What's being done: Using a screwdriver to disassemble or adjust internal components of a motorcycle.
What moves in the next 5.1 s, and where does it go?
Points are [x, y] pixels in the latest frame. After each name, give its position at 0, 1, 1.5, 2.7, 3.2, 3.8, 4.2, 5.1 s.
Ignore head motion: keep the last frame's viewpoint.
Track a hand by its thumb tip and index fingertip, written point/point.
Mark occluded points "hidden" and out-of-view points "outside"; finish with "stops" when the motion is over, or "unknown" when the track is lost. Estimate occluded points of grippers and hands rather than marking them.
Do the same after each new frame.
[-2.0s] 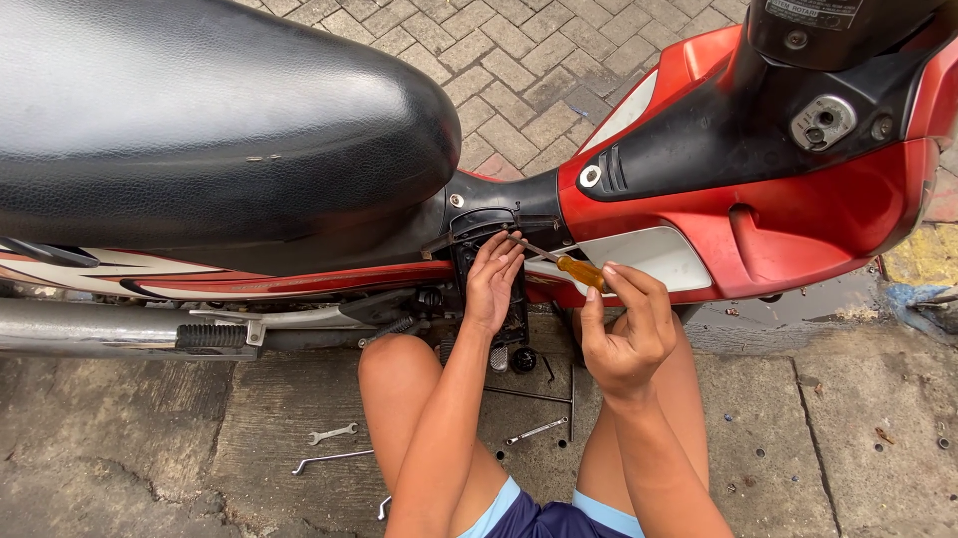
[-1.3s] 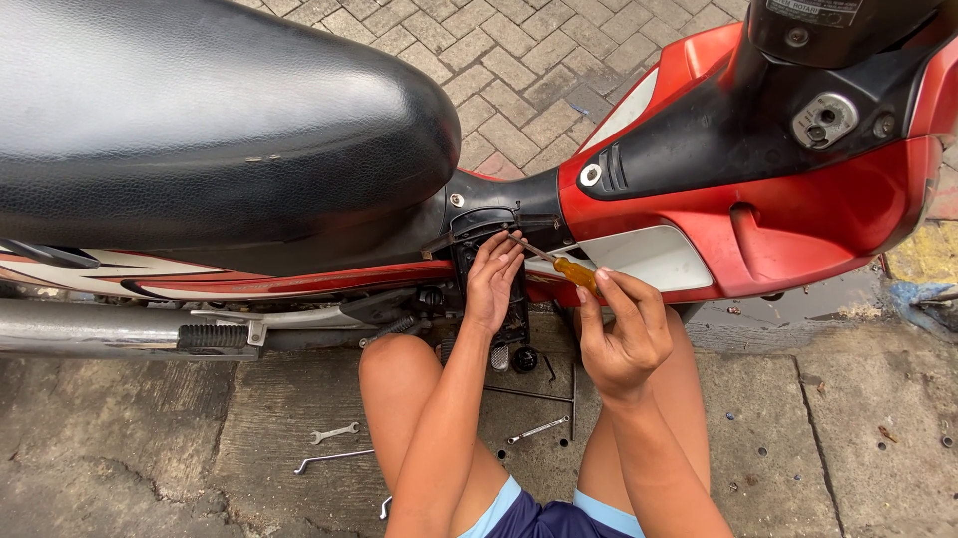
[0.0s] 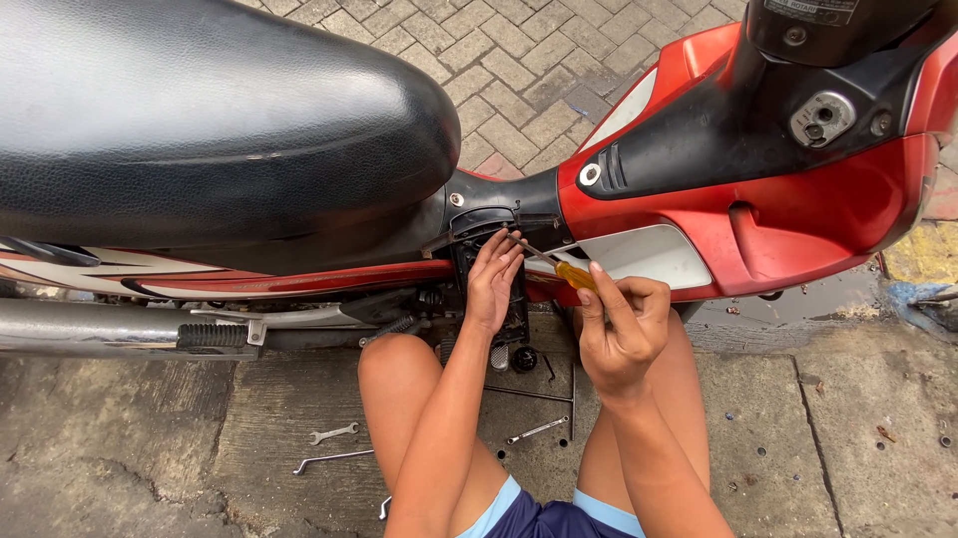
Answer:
amber-handled screwdriver: [569, 272] [568, 272] [570, 268] [568, 267] [570, 265] [584, 294] [605, 312] [570, 351]
small metal screw: hidden hidden hidden hidden hidden [517, 250] [515, 264] [490, 324]
left hand: [507, 257]/[505, 229] [507, 256]/[505, 231] [506, 255]/[506, 229] [509, 256]/[505, 230] [508, 256]/[504, 231] [509, 257]/[513, 241] [510, 266]/[510, 258] [492, 320]/[498, 316]
right hand: [591, 288]/[598, 265] [581, 282]/[591, 272] [588, 282]/[602, 271] [590, 284]/[602, 279] [592, 282]/[601, 276] [602, 313]/[621, 314] [634, 333]/[655, 329] [575, 309]/[561, 300]

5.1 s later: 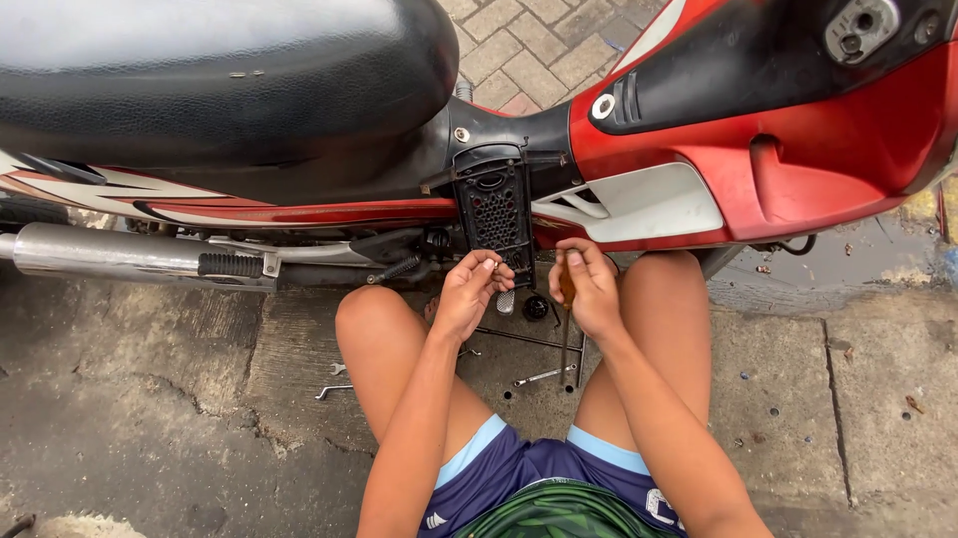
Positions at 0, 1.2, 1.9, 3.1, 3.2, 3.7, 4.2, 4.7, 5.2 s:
amber-handled screwdriver: [567, 294] [563, 286] [565, 295] [558, 333] [557, 329] [591, 330] [587, 359] [587, 356] hidden
small metal screw: [489, 265] [534, 273] [535, 282] [499, 286] [499, 278] [517, 269] [521, 275] [525, 285] [525, 271]
left hand: [491, 261]/[498, 258] [528, 273]/[528, 257] [530, 287]/[534, 277] [500, 281]/[501, 273] [497, 274]/[501, 267] [514, 271]/[518, 266] [518, 286]/[519, 282] [523, 289]/[525, 283] [523, 274]/[527, 267]
right hand: [575, 252]/[562, 243] [544, 278]/[541, 276] [544, 284]/[542, 282] [538, 319]/[535, 317] [542, 333]/[540, 332] [578, 334]/[584, 338] [561, 312]/[564, 319] [563, 306]/[565, 307] [579, 261]/[589, 265]

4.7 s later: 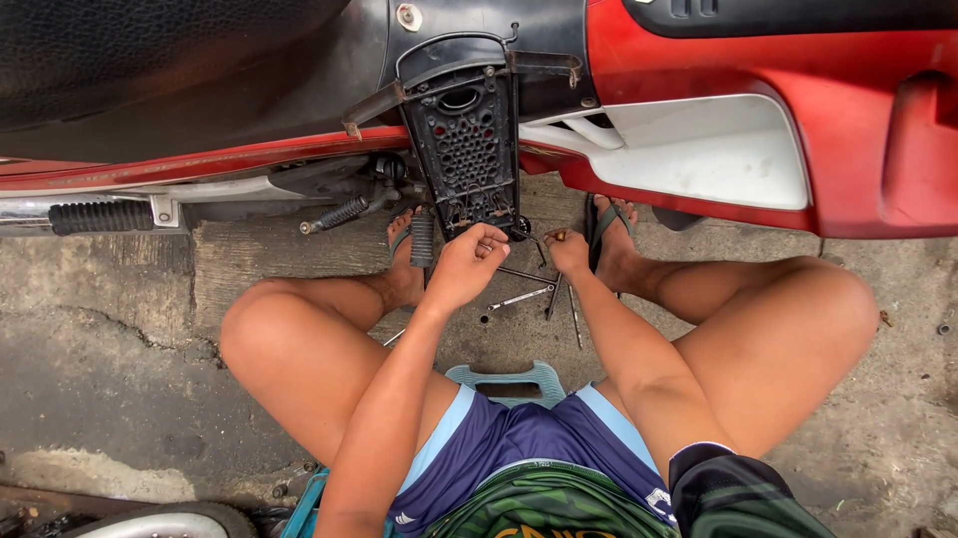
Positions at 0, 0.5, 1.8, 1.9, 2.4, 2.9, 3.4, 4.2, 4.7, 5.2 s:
amber-handled screwdriver: [570, 293] hidden [605, 234] [584, 244] [566, 264] [565, 251] [559, 243] [571, 236] [566, 218] [540, 229]
small metal screw: [504, 245] [504, 242] [494, 91] [495, 87] [516, 104] [504, 98] [490, 88] stops
left hand: [502, 253]/[503, 242] [502, 248]/[507, 234] [486, 98]/[491, 83] [492, 89]/[489, 83] [525, 120]/[525, 113] [515, 119]/[509, 102] [511, 116]/[506, 99] [507, 116]/[511, 101] [510, 114]/[509, 108] [514, 112]/[516, 112]
right hand: [547, 236]/[549, 236] [576, 223]/[587, 221] [612, 308]/[619, 246] [583, 325]/[588, 265] [546, 287]/[579, 283] [556, 274]/[582, 270] [551, 274]/[580, 267] [576, 269]/[593, 253] [575, 279]/[576, 241] [528, 275]/[589, 274]

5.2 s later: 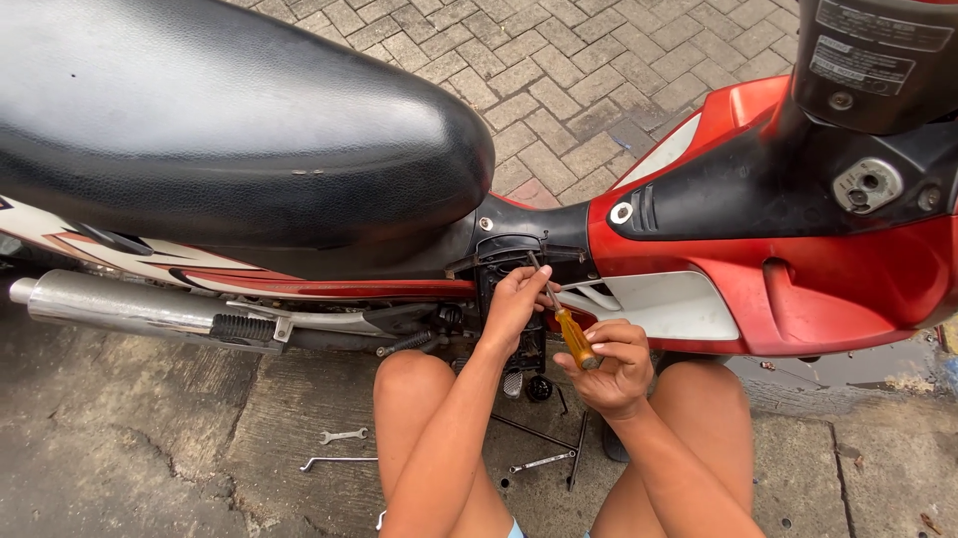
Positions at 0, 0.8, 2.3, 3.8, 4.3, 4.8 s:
amber-handled screwdriver: [566, 321] [573, 318] [572, 320] [589, 303] stops
left hand: [548, 268]/[547, 272] [529, 261]/[530, 255] stops
right hand: [558, 352]/[597, 350] [569, 345]/[604, 339] [567, 349]/[597, 336] [599, 329]/[651, 310] [592, 325]/[623, 320] [590, 326]/[604, 310]

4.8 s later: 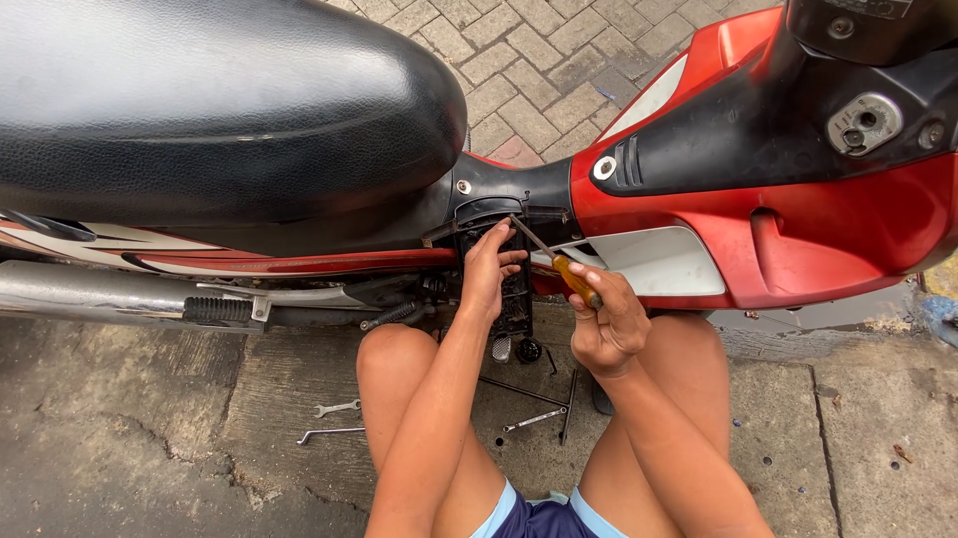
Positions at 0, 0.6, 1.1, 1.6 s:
right hand: [573, 290]/[587, 273] [584, 294]/[606, 287] [561, 302]/[587, 303] [582, 296]/[600, 291]

